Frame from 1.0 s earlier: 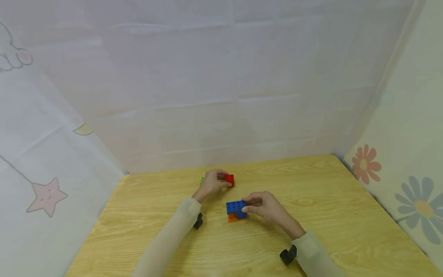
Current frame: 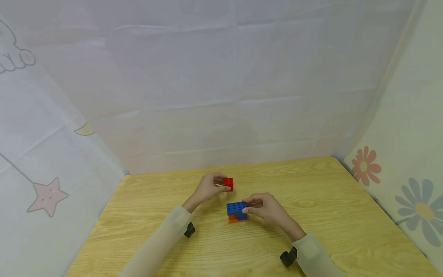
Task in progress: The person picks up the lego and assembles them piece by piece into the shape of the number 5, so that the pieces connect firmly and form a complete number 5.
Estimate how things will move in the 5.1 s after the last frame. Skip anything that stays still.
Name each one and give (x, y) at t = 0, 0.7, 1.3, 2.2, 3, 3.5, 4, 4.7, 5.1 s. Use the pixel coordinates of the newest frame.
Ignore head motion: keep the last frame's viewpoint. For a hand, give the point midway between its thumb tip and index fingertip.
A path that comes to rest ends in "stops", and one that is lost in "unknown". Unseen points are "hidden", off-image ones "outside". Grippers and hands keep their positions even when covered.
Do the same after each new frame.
red square lego brick: (228, 184) (228, 186) (228, 191) (230, 198) (232, 201) stops
left hand: (224, 184) (223, 185) (222, 191) (224, 198) (227, 202) stops

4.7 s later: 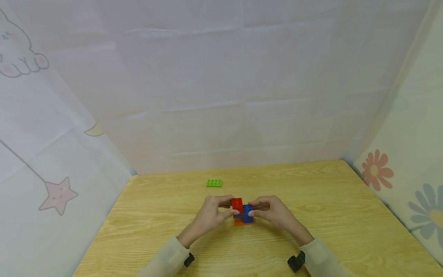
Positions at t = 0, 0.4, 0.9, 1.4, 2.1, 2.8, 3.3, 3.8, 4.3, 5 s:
left hand: (233, 205) (233, 205) (234, 206) (234, 206) (233, 206) (232, 205) (232, 205) (232, 206) (232, 205) (217, 188)

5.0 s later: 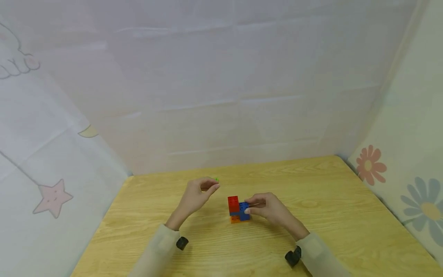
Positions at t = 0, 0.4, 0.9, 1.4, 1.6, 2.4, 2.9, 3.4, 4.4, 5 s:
left hand: (215, 186) (209, 185) (203, 181) (203, 181) (203, 181) (205, 183) (205, 182) (205, 182) (207, 183) (209, 183)

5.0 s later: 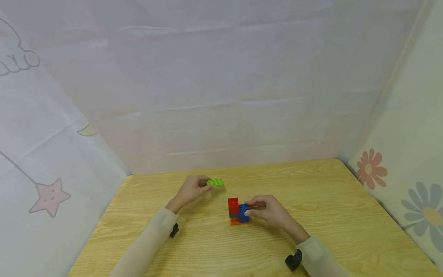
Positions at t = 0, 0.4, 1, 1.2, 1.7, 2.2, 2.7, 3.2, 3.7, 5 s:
lime green flat lego plate: (215, 182) (217, 181) (223, 184) (226, 185) (232, 191) (237, 196) (239, 198) stops
left hand: (208, 184) (210, 183) (215, 185) (218, 187) (223, 192) (228, 197) (230, 199) stops

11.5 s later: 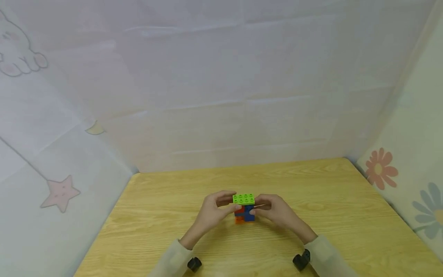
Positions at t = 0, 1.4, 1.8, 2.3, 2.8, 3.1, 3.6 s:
red square lego brick: (239, 209) (240, 210) (240, 210) (240, 209) (236, 203) (236, 200) (234, 197)
lime green flat lego plate: (244, 199) (244, 200) (244, 200) (244, 198) (240, 193) (239, 190) (238, 188)
left hand: (233, 200) (232, 205) (232, 205) (231, 204) (227, 198) (226, 196) (225, 194)

